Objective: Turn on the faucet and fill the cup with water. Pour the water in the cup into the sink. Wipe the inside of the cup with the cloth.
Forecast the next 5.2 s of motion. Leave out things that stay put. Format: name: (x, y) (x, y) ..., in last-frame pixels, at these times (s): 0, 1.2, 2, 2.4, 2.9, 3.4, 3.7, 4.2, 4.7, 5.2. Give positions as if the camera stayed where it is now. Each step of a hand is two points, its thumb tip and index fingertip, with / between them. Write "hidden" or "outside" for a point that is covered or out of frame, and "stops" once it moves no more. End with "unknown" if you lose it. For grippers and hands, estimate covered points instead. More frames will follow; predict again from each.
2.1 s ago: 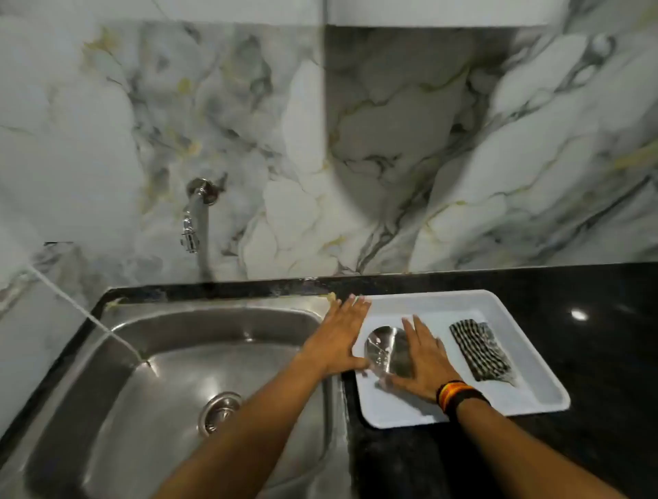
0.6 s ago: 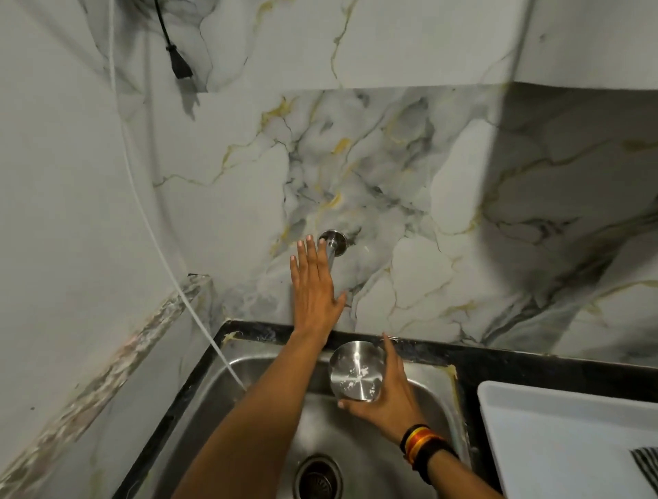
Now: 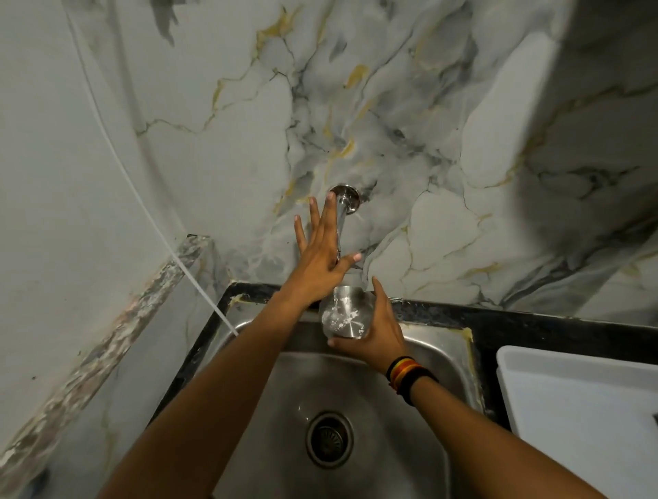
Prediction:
stainless steel cup: (347, 313) (343, 314) (365, 335) (401, 365) (404, 373) (395, 408) (394, 419) (364, 414) (392, 402) (489, 363)
left hand: (361, 250)/(329, 197) (357, 247)/(336, 200) (358, 244)/(327, 207) (355, 253)/(344, 205) (361, 259)/(355, 210) (362, 262)/(359, 212) (362, 262)/(358, 212) (362, 266)/(361, 213) (376, 266)/(361, 213) (526, 429)/(437, 283)
right hand: (326, 343)/(374, 275) (324, 348)/(370, 274) (344, 371)/(390, 299) (380, 405)/(425, 321) (399, 415)/(399, 325) (404, 409)/(367, 350) (406, 422)/(367, 372) (376, 426)/(360, 405) (390, 439)/(389, 354) (502, 389)/(532, 313)

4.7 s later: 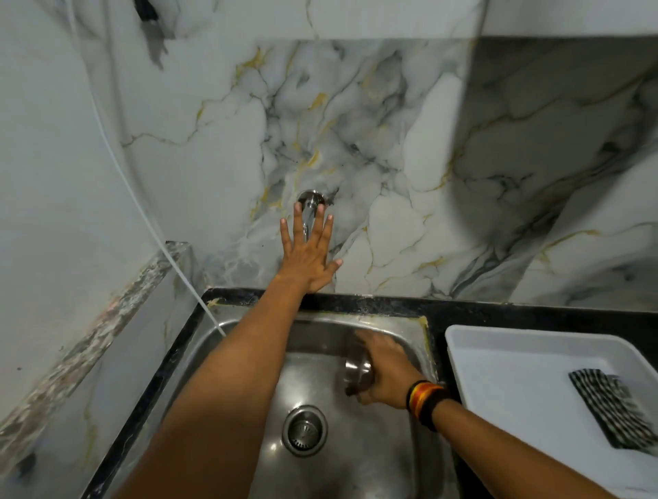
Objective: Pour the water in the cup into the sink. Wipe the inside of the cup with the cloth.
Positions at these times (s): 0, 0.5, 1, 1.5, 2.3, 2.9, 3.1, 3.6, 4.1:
stainless steel cup: (358, 372) (424, 314) (508, 341) (528, 359) (441, 369) (423, 349) (415, 335) (440, 350) (436, 335)
black and white checkered cloth: (614, 408) (614, 408) (614, 408) (572, 381) (434, 343) (433, 315) (434, 312) (452, 344) (410, 359)
left hand: (340, 258)/(326, 214) (446, 351)/(386, 261) (545, 392)/(468, 282) (566, 409)/(485, 302) (463, 424)/(420, 301) (443, 413)/(404, 285) (444, 395)/(397, 276) (456, 410)/(429, 289) (454, 404)/(405, 276)
right hand: (356, 403)/(354, 333) (430, 327)/(455, 277) (558, 346)/(578, 320) (593, 400)/(594, 370) (462, 381)/(454, 376) (437, 368)/(403, 331) (458, 355)/(439, 327) (476, 372)/(459, 365) (442, 388)/(400, 369)

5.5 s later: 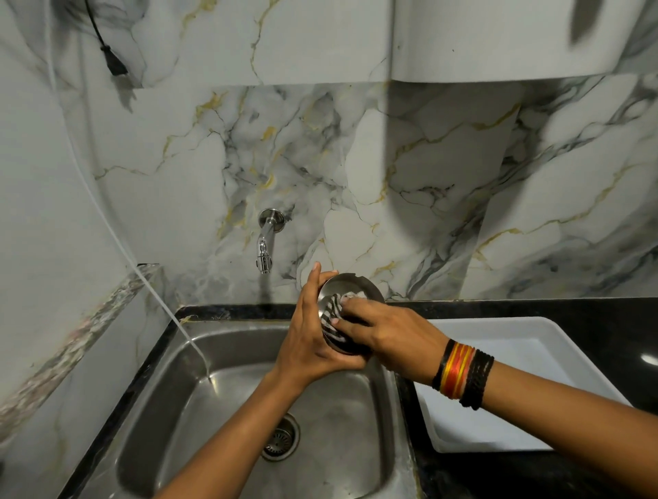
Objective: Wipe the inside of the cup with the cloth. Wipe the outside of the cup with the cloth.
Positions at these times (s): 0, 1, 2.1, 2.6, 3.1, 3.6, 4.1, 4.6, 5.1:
stainless steel cup: (349, 309) (357, 311) (323, 287) (346, 299) (329, 281) (313, 278) (327, 287) (311, 290) (316, 281)
black and white checkered cloth: (340, 317) (373, 380) (354, 327) (376, 335) (348, 305) (338, 323) (365, 313) (341, 314) (345, 315)
left hand: (368, 360)/(322, 259) (377, 353)/(337, 270) (342, 298)/(283, 266) (353, 320)/(325, 265) (343, 299)/(306, 257) (332, 292)/(282, 254) (324, 305)/(288, 254) (330, 307)/(296, 261) (335, 295)/(294, 256)
right hand: (359, 341)/(337, 320) (357, 343)/(348, 354) (365, 322)/(361, 276) (390, 319)/(378, 280) (358, 342)/(354, 283) (350, 329)/(343, 273) (376, 304)/(368, 258) (348, 337)/(349, 280) (354, 328)/(353, 270)

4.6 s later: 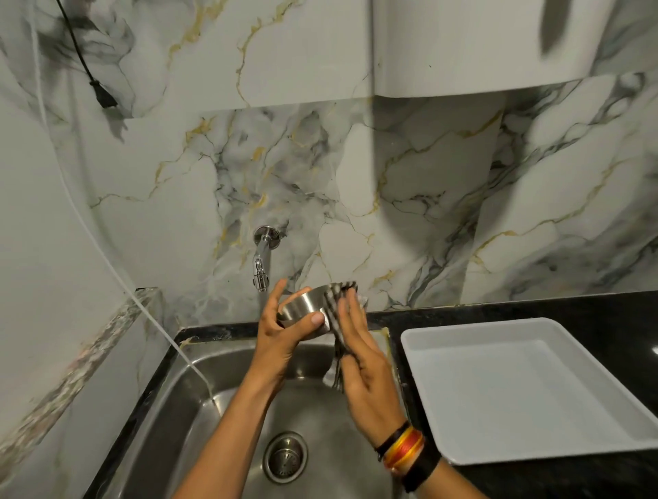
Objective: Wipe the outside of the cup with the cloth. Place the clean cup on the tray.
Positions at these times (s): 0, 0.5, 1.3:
stainless steel cup: (307, 308) (311, 298) (443, 343)
black and white checkered cloth: (337, 331) (341, 332) (544, 373)
left hand: (327, 324)/(291, 279) (330, 312)/(289, 274) (463, 364)/(404, 306)
right hand: (346, 354)/(343, 297) (351, 344)/(346, 286) (528, 388)/(533, 366)

